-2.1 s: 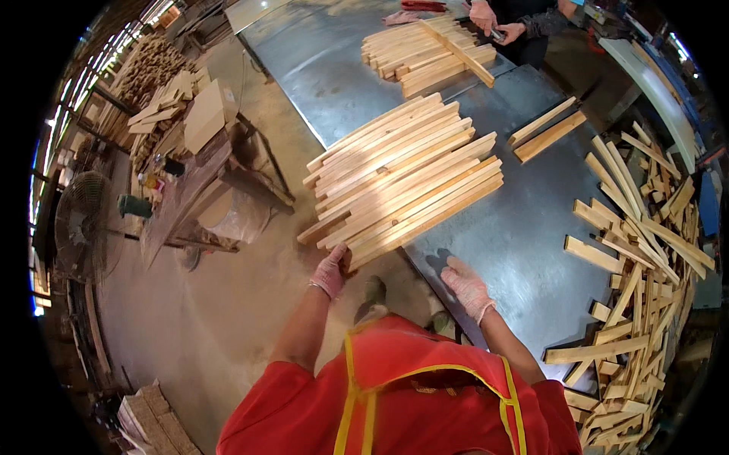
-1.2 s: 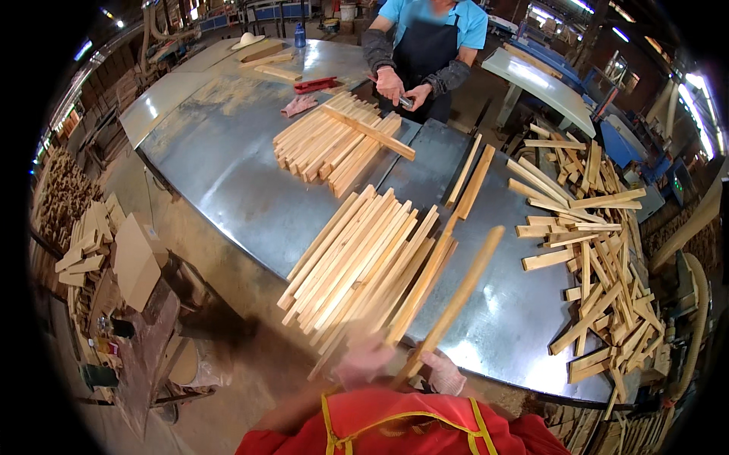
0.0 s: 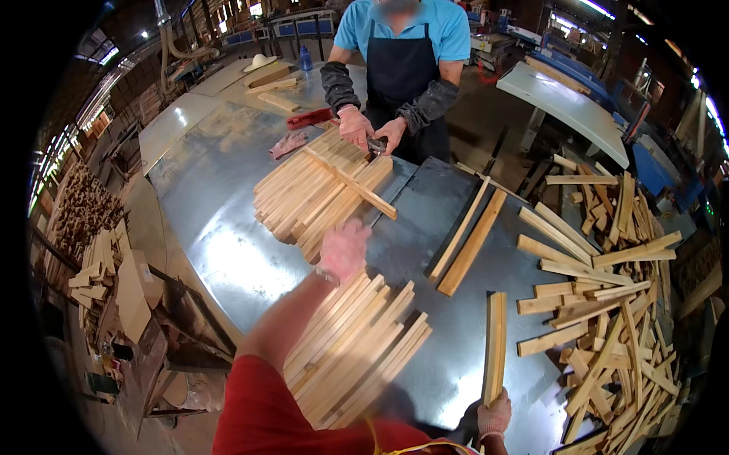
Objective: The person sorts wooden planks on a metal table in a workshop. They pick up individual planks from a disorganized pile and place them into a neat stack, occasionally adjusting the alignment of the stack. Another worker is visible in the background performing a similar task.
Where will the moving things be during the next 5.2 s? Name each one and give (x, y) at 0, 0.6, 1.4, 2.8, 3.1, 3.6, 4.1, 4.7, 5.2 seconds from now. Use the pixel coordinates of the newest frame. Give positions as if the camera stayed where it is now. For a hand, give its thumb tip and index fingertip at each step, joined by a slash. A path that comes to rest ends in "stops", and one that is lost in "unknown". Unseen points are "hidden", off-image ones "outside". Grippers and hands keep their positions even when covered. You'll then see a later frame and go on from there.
wooden plank: (498, 347) (488, 356) (489, 360) hidden hidden hidden hidden hidden hidden
wooden plank: (491, 347) (482, 361) (481, 364) hidden hidden hidden hidden hidden hidden
wooden plank: hidden hidden hidden hidden hidden (332, 365) (332, 365) (355, 336) (505, 339)
left hand: (360, 242)/(365, 235) (357, 153)/(361, 142) (369, 157)/(368, 139) (305, 441)/(291, 422) (264, 418)/(251, 404) (282, 418)/(290, 412) (282, 414)/(295, 414) (311, 408)/(318, 396) (290, 416)/(283, 391)
right hand: (484, 407)/(504, 390) (479, 407)/(493, 400) (481, 411)/(494, 403) (544, 360)/(541, 360) (435, 408)/(444, 393) (383, 400)/(401, 386) (381, 406)/(390, 394) (385, 405)/(393, 394) (439, 390)/(440, 378)

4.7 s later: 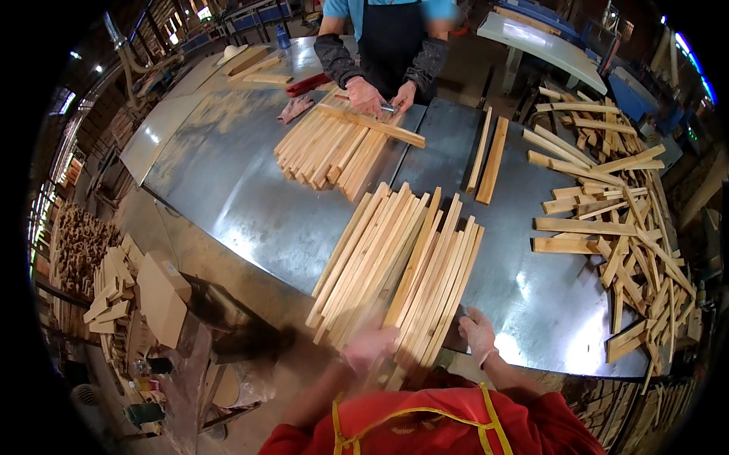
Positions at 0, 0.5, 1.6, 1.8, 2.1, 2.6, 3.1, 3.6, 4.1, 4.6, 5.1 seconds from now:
wooden plank: (413, 259) (542, 234) (580, 213) stops
pair of wooden planks: (487, 156) (487, 156) (487, 156) (487, 156) (490, 153) (486, 188) hidden hidden hidden hidden hidden
wooden plank: (581, 226) (581, 226) (581, 226) (581, 226) (581, 226) (581, 226) (581, 226) (564, 222) (564, 240) (519, 287) hidden
wooden plank: (569, 246) (569, 246) (569, 246) (569, 246) (569, 246) (569, 246) (569, 246) (569, 246) (569, 246) (569, 246) (565, 271)
left hand: (399, 333)/(399, 322) (377, 354)/(363, 329) (312, 275)/(298, 269) (344, 282)/(328, 263) (401, 301)/(405, 282) (402, 300)/(404, 282) (422, 305)/(416, 278) (410, 306)/(413, 283) (409, 305)/(414, 282) (475, 336)/(481, 332) (382, 340)/(381, 323)
right hand: (458, 319)/(459, 310) (512, 274)/(508, 266) (393, 296)/(409, 290) (435, 237)/(443, 230) (472, 180)/(494, 165) (478, 228)/(492, 214) (397, 361)/(399, 350) (542, 240)/(542, 216) (528, 268)/(524, 259) (491, 330)/(487, 306) (547, 287)/(547, 269)

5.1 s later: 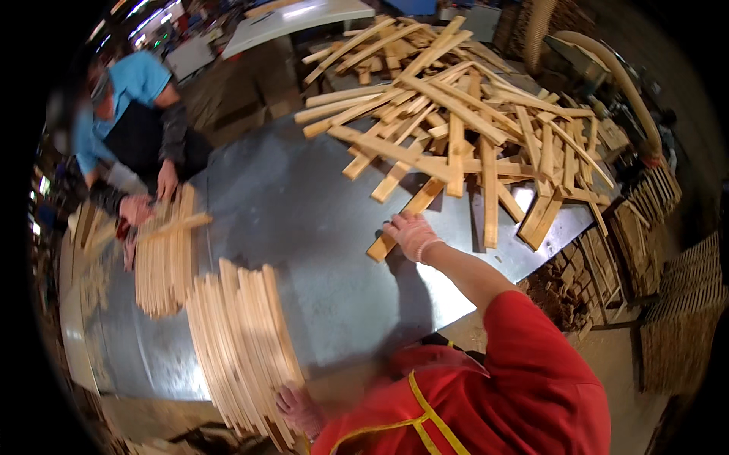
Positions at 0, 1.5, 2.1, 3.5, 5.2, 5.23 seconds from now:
wooden plank: (407, 217) (380, 296) hidden hidden hidden hidden
left hand: (303, 393)/(288, 383) (333, 379)/(301, 364) (309, 379)/(285, 366) (340, 321)/(322, 315) (333, 349)/(317, 337) (328, 352)/(312, 340)
right hand: (402, 244)/(388, 229) (381, 313)/(371, 295) (426, 224)/(430, 200) (377, 288)/(375, 261) (381, 337)/(372, 323) (383, 329)/(376, 314)

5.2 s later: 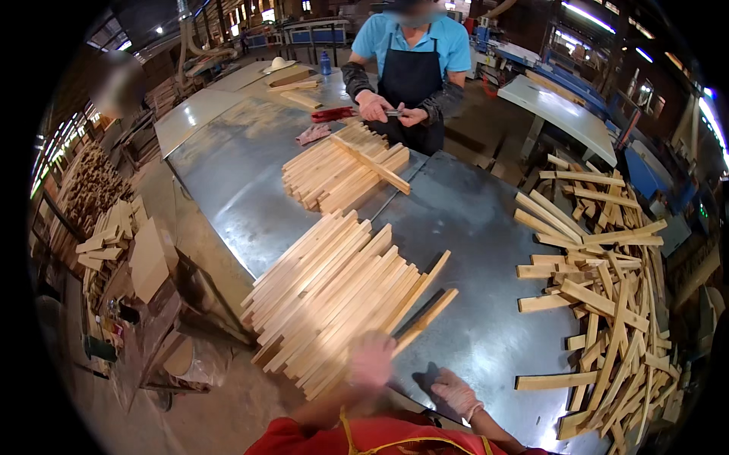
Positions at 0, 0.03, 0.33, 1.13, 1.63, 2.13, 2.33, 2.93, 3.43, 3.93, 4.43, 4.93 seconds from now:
wooden plank: hidden hidden hidden (563, 315) (448, 331) (388, 344) (388, 344) (388, 344) (388, 344) hidden hidden hidden
wooden plank: (558, 380) (558, 380) (558, 380) (558, 380) (558, 380) (562, 371) (546, 381) (490, 363) (466, 334) (401, 334) hidden hidden
wooden plank: (604, 305) (604, 305) (604, 305) (604, 305) (604, 305) (604, 305) (604, 305) (575, 295) (478, 333) (416, 333) hidden hidden
left hand: (390, 360)/(390, 341) (385, 357)/(385, 338) (385, 359)/(385, 334) (436, 371)/(440, 354) (416, 373)/(415, 349) (448, 383)/(449, 355) (487, 396)/(493, 368) (458, 401)/(456, 398) (446, 380)/(437, 377) (378, 379)/(376, 356) (443, 383)/(447, 362) (463, 382)/(466, 363)
right hand: (430, 388)/(431, 374) (437, 385)/(439, 371) (503, 373)/(509, 363) (564, 354)/(572, 341) (497, 376)/(507, 358) (554, 376)/(556, 361) (511, 389)/(512, 373) (587, 321)/(590, 301) (458, 347)/(454, 349) (425, 354)/(424, 343) (602, 358)/(610, 350) (621, 371)/(634, 363)

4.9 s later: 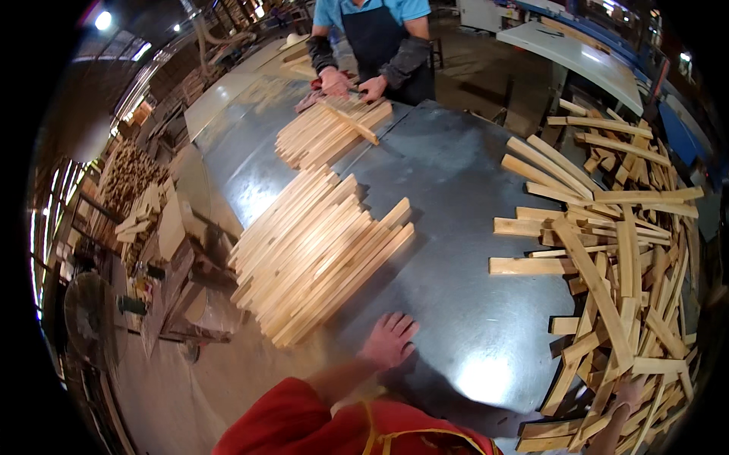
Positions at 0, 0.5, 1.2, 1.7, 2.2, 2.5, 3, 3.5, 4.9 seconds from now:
wooden plank: (625, 336) (482, 319) (353, 293) (353, 293) (355, 295) (353, 300) (395, 313) (378, 298) hidden
wooden plank: hidden hidden hidden hidden hidden hidden (341, 298) (330, 288) (284, 230)
left hand: (412, 346)/(416, 325) (420, 347)/(421, 326) (358, 349)/(356, 331) (293, 353)/(287, 347) (301, 349)/(308, 353) (298, 359)/(303, 354) (296, 362)/(304, 361) (271, 340)/(282, 344) (263, 280)/(254, 258)
right hand: (626, 377)/(645, 370) (452, 366)/(456, 356) (507, 276)/(501, 273) (360, 294)/(368, 291) (361, 302)/(382, 291) (346, 310)/(379, 303) (366, 320)/(380, 311) (351, 301)/(366, 295) (358, 274)/(396, 267)

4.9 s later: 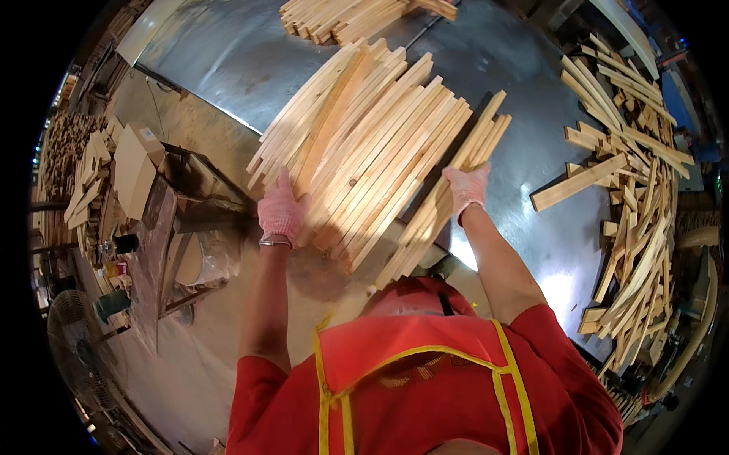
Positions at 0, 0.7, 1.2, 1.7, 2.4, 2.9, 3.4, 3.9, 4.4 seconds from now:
bunch of wooden planks: (447, 191) (357, 127) (350, 125) (348, 121) (348, 121) (348, 121) (348, 121) hidden hidden
wooden plank: hidden hidden hidden (395, 174) (433, 151) (384, 139) (375, 126) hidden hidden
wooden plank: hidden hidden (410, 184) (406, 186) (427, 182) (429, 187) (426, 170) (477, 157) (477, 157)
wooden plank: hidden hidden hidden (617, 168) (617, 168) (617, 168) (617, 168) (617, 168) (596, 154)
left hand: (305, 196)/(284, 169) (342, 197)/(311, 154) (320, 204)/(304, 172) (333, 265)/(337, 264) (399, 201)/(392, 180) (357, 204)/(370, 183) (308, 207)/(303, 192) (375, 219)/(376, 179) (369, 201)/(374, 175)
right hand: (449, 170)/(484, 161) (365, 158)/(380, 130) (418, 183)/(424, 165) (428, 204)/(426, 182) (422, 173)/(425, 169) (427, 186)/(428, 179) (416, 176)/(407, 163) (494, 171)/(499, 152) (571, 162)/(571, 165)

